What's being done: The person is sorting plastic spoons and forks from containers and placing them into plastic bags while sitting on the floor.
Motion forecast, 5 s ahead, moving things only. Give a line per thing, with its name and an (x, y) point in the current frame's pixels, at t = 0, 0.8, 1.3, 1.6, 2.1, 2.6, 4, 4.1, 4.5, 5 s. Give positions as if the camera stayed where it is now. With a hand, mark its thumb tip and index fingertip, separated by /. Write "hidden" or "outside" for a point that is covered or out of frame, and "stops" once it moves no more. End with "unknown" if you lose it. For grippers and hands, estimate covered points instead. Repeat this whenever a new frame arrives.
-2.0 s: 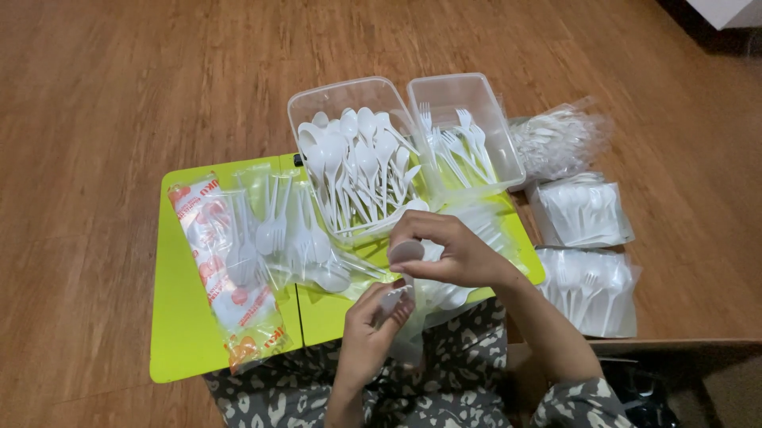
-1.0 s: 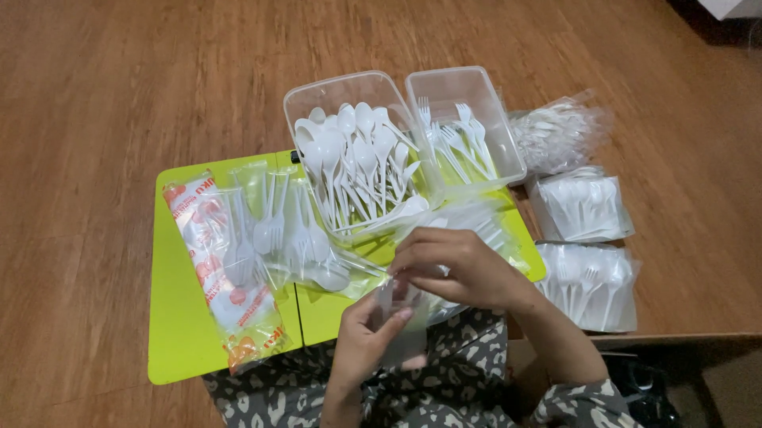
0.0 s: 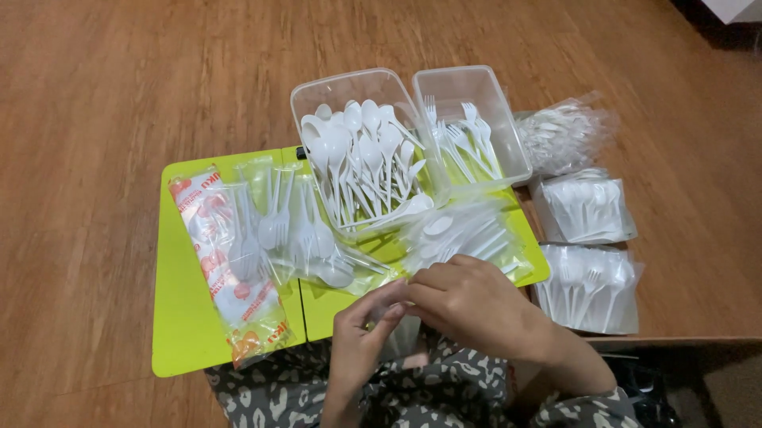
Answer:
clear bag with spoon and fork: (396, 321) (395, 311) (278, 224) (237, 252) (191, 213) stops
large SGM cardboard box: (661, 383) (661, 383) (661, 383) (661, 383) (661, 383) (711, 281) outside outside (723, 346) (723, 346)
small box of bagged cutlery: (588, 289) (588, 289) (588, 289) (588, 289) (588, 289) (588, 289) (588, 289) (588, 289) (561, 242) (549, 244)
left hand: (403, 312)/(403, 287) (391, 337)/(383, 280) (218, 356)/(172, 333) (231, 350)/(206, 328) (451, 352)/(452, 346) (618, 315)/(624, 301) (648, 306)/(684, 296) (585, 299)/(617, 293) (547, 288)/(526, 248) (537, 267)/(505, 229)
right hand: (413, 308)/(404, 294) (414, 311)/(382, 272) (304, 238)/(304, 250) (240, 282)/(231, 272) (500, 312)/(496, 296) (594, 394)/(597, 372) outside (730, 324)/outside (602, 234)/(624, 233) (595, 250)/(594, 254)

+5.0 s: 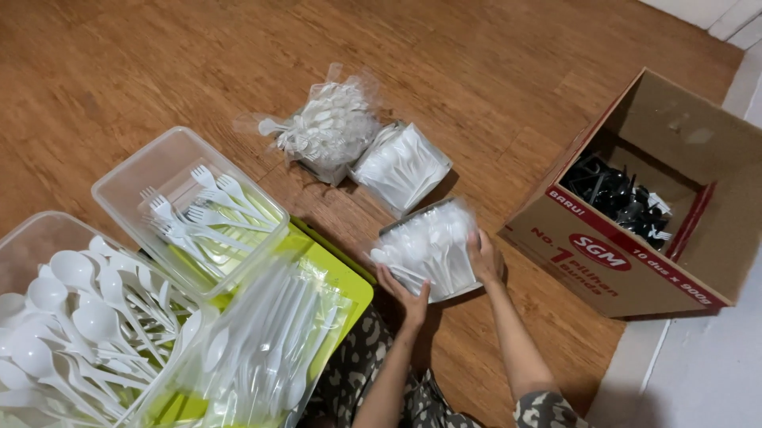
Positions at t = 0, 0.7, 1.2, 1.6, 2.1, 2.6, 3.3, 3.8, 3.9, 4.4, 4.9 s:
small box of bagged cutlery: (429, 252) (433, 254) (446, 279) (435, 390) outside outside outside outside outside outside outside
left hand: (432, 278)/(384, 261) (421, 279)/(373, 261) (429, 284)/(401, 248) (422, 346)/(389, 291) outside (260, 423)/(265, 414) outside/(293, 403) outside/(263, 411) outside/(267, 411) outside/(284, 409) outside
right hand: (470, 233)/(475, 229) (468, 233)/(477, 230) (495, 236)/(499, 248) (519, 281)/(516, 279) (464, 394)/(451, 366) (426, 390)/(427, 349) (371, 420)/(398, 372) (365, 411)/(383, 345) (359, 421)/(375, 335) (446, 340)/(406, 320) (448, 332)/(411, 321)

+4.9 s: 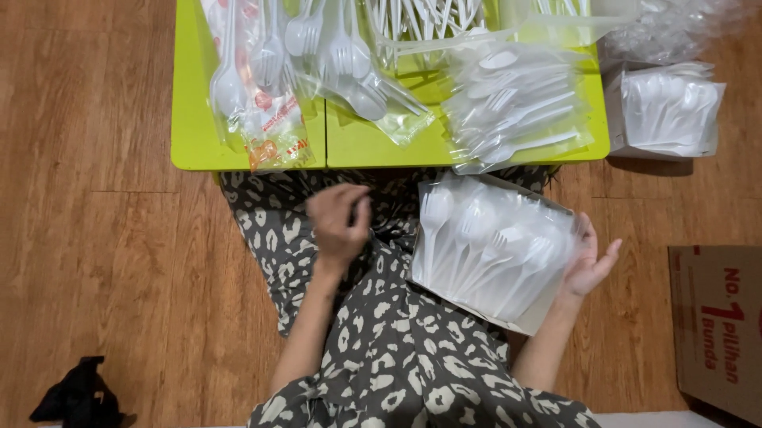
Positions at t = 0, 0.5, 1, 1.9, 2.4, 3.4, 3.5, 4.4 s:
clear bag with spoon and fork: (227, 74) (227, 74) (219, 91) (347, 244) (445, 269) (452, 240) (450, 241) (464, 239)
small box of bagged cutlery: (495, 252) (490, 253) (486, 254) (489, 258) (489, 258) (497, 246) (498, 247) (516, 260)
left hand: (367, 198)/(367, 189) (229, 121)/(167, 99) (245, 131)/(194, 95) (319, 291)/(325, 215) (419, 313)/(447, 247) (439, 255)/(425, 212) (442, 258)/(429, 212) (435, 258)/(433, 224)
right hand: (622, 243)/(584, 215) (612, 244)/(580, 219) (600, 242)/(578, 223) (558, 299)/(590, 261) (455, 298)/(445, 288) (483, 264)/(485, 249) (451, 278)/(452, 251) (431, 293)/(430, 266)

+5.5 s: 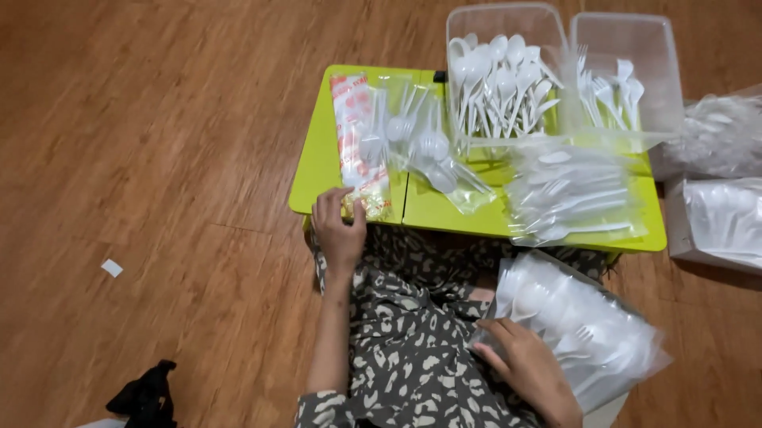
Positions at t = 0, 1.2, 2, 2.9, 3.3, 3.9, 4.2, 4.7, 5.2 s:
clear bag with spoon and fork: (374, 133) (390, 287) (532, 328) (544, 313) (541, 317) (535, 311) (536, 309) hidden hidden
clear bag with spoon and fork: hidden (377, 137) (377, 137) (377, 137) (377, 137) (377, 137) (377, 137) (368, 143) (359, 147)
left hand: (358, 204)/(353, 190) (365, 307)/(374, 291) (521, 337)/(506, 266) (513, 335)/(500, 281) (512, 342)/(501, 280) (512, 334)/(516, 282) (514, 331)/(520, 288) (411, 165)/(394, 140) (370, 159)/(356, 127)
right hand: (474, 346)/(479, 322) (487, 335)/(489, 314) (511, 350)/(543, 306) (537, 327)/(599, 301) (524, 336)/(574, 301) (522, 337)/(543, 308) (528, 328)/(540, 311) (516, 329)/(527, 316) (512, 329)/(521, 314)

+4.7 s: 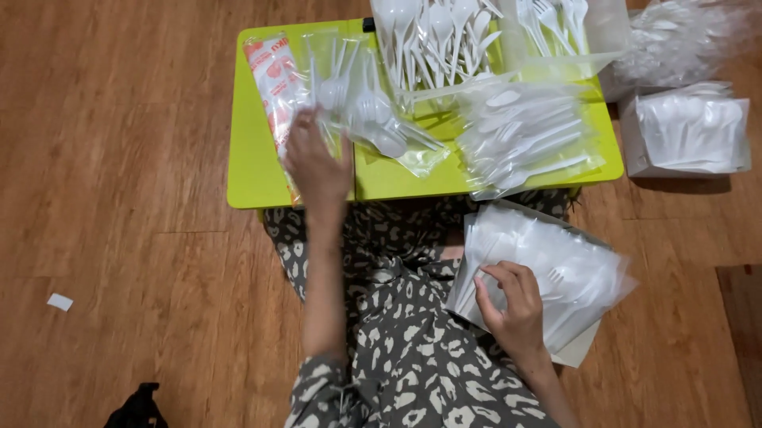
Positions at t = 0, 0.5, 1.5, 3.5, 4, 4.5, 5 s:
clear bag with spoon and fork: (293, 116) (287, 123) (466, 302) hidden hidden hidden hidden
clear bag with spoon and fork: hidden hidden hidden hidden (513, 93) (528, 78) (595, 283)
left hand: (344, 133)/(319, 109) (302, 134)/(278, 101) (441, 303)/(491, 247) unknown
right hand: (479, 282)/(486, 266) (476, 282)/(481, 266) (466, 312)/(460, 291) (528, 212)/(557, 191) (525, 83)/(523, 59) (574, 76)/(578, 74) (634, 298)/(622, 278)

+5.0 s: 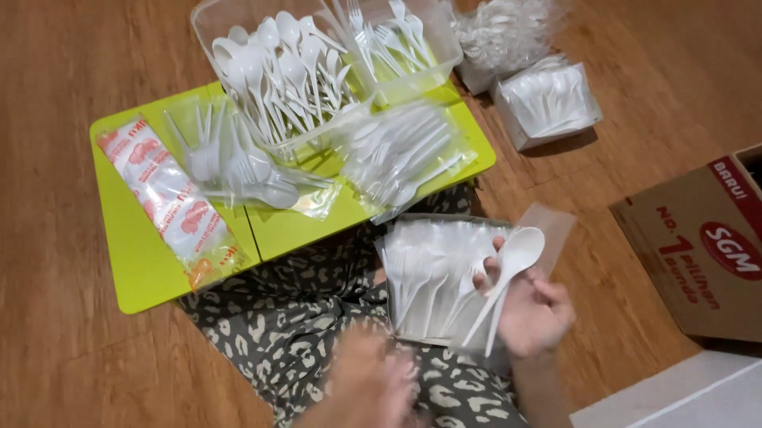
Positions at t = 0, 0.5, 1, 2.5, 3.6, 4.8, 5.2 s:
clear bag with spoon and fork: (510, 276) (477, 252) (479, 272) hidden hidden hidden hidden
stack of bagged cutlery sets: (402, 155) (402, 155) (402, 155) (390, 162) (398, 173) (349, 271) (370, 291)
left hand: (441, 366)/(438, 364) (433, 308)/(428, 287) (447, 325)/(454, 300) (439, 244)/(416, 209) (448, 249)/(414, 218) (353, 267)/(407, 283) (407, 330)/(401, 278)
right hand: (540, 281)/(526, 266) (451, 275)/(472, 245) (482, 232)/(515, 201) (423, 177)/(375, 119) (437, 199)/(425, 141) (451, 278)/(459, 228) (478, 296)/(480, 266)

